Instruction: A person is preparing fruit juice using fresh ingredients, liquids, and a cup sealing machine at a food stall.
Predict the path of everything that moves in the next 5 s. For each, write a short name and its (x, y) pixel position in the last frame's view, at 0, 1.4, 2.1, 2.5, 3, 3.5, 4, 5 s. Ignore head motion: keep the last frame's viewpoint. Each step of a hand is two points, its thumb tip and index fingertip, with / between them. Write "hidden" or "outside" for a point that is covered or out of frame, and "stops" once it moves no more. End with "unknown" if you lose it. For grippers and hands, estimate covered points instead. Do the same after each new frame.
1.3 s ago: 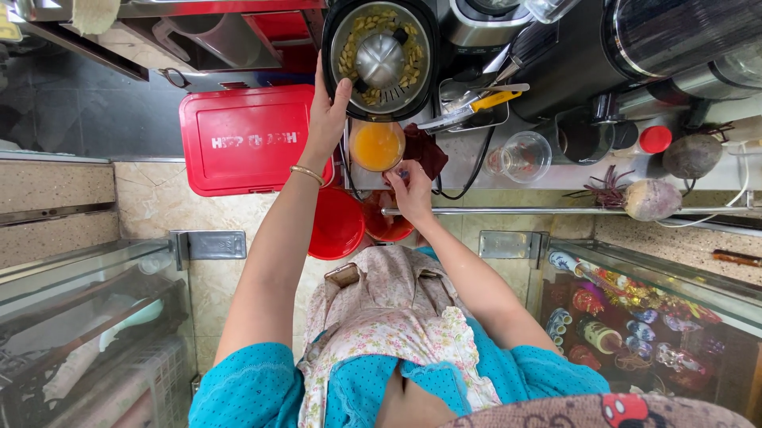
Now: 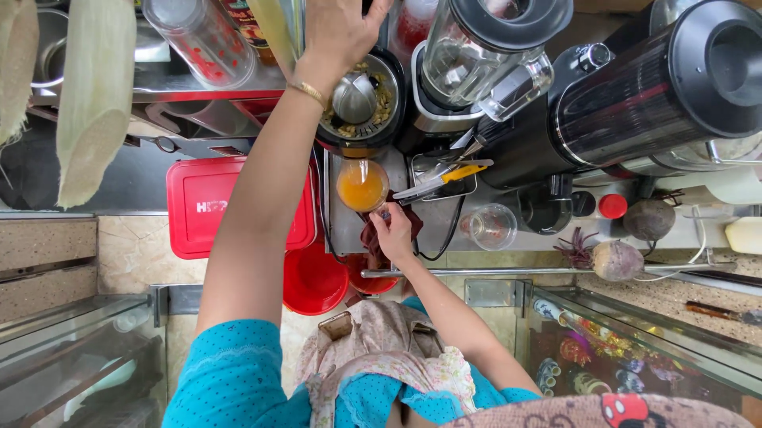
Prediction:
clear plastic measuring jug: (362, 185) (528, 259) (478, 250) (435, 241) (406, 246) (349, 169) (329, 196) (329, 196)
clear plastic drink cup: (491, 226) (491, 224) (445, 238) (414, 238) (376, 247) (258, 294) (189, 331) (193, 298)
red cooler lid: (226, 206) (226, 206) (226, 206) (226, 206) (226, 206) (226, 206) (253, 196) (301, 142)
silver juicer press lever: (361, 6) (349, 130) (349, 130) (349, 130) (349, 130) (349, 130) hidden hidden
left hand: (387, 14)/outside (486, 247)/(481, 195) (449, 258)/(437, 204) (423, 252)/(403, 204) (390, 265)/(360, 217) (298, 299)/(231, 280) (233, 334)/(164, 331) (230, 309)/(173, 295)
right hand: (373, 214)/(379, 210) (538, 287)/(550, 282) (487, 264)/(507, 252) (431, 251)/(451, 235) (416, 256)/(437, 241) (371, 196)/(379, 189) (301, 239)/(298, 239) (343, 191)/(353, 199)

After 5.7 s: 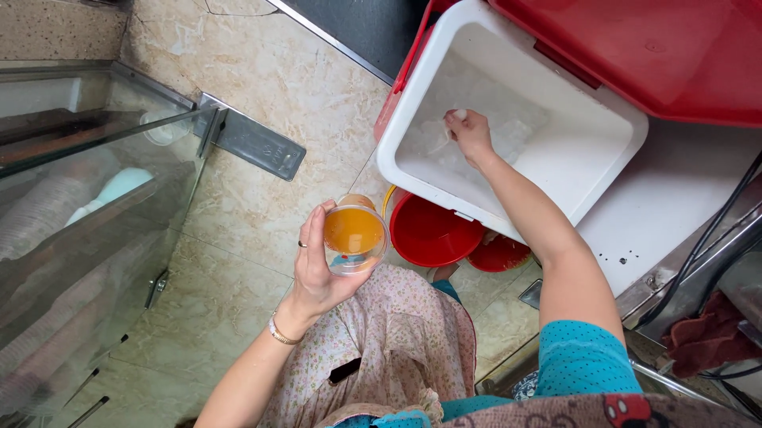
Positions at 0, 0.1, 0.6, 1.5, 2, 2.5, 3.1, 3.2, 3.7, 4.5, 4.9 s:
clear plastic drink cup: (354, 235) (354, 235) (385, 225) (483, 130) (470, 143) (408, 185) (345, 204) (351, 204) (451, 155) (435, 256) (514, 380)
red cooler lid: (631, 53) (631, 53) (631, 53) (631, 53) (631, 53) (631, 53) (631, 53) (631, 53) (631, 53) (543, 32) (451, 8)
white plastic ice scoop: (443, 131) (436, 129) (415, 130) (515, 146) (524, 168) (460, 130) (429, 121) (436, 123) (540, 186) hidden hidden
left hand: (375, 256)/(319, 208) (374, 257)/(318, 207) (405, 249)/(350, 187) (480, 169)/(470, 104) (472, 171)/(450, 107) (428, 207)/(370, 151) (375, 223)/(297, 177) (381, 222)/(304, 174) (461, 178)/(429, 114) (430, 278)/(431, 221) (496, 394)/(544, 350)
right hand: (449, 115)/(447, 116) (444, 111)/(439, 113) (443, 96)/(428, 102) (578, 146)/(560, 132) (580, 187)/(576, 165) (483, 120)/(483, 113) (459, 102)/(452, 102) (475, 103)/(465, 103) (605, 230)/(608, 194) (521, 175)/(611, 146) (488, 388)/(508, 368)

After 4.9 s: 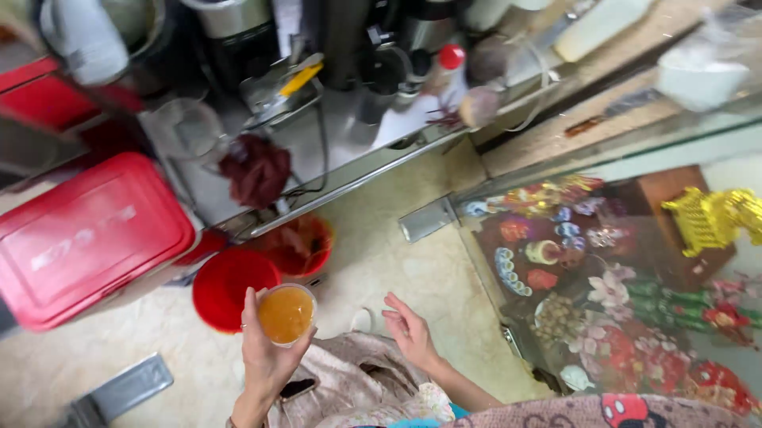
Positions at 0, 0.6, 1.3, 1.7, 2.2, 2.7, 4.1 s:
clear plastic drink cup: (286, 314) (590, 106) outside outside outside outside outside
left hand: (312, 329)/(249, 289) (548, 163)/(572, 38) outside outside outside outside outside
right hand: (387, 321)/(386, 295) (563, 125)/(571, 112) outside outside outside (557, 20)/(535, 28) outside

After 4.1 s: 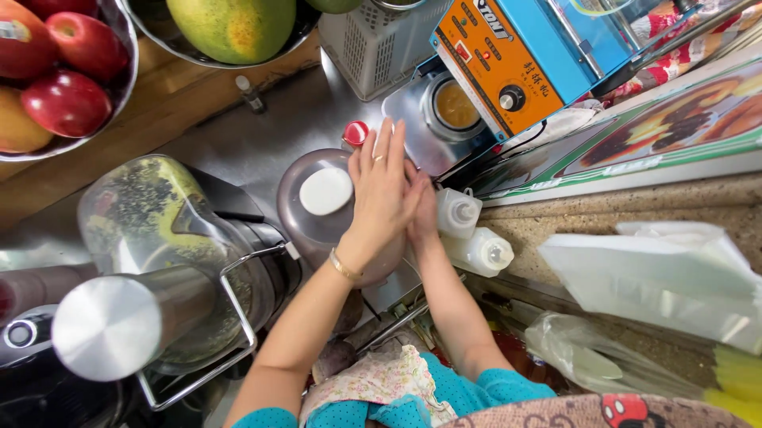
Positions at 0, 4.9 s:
left hand: (425, 187)/(402, 126) (407, 247)/(397, 213)

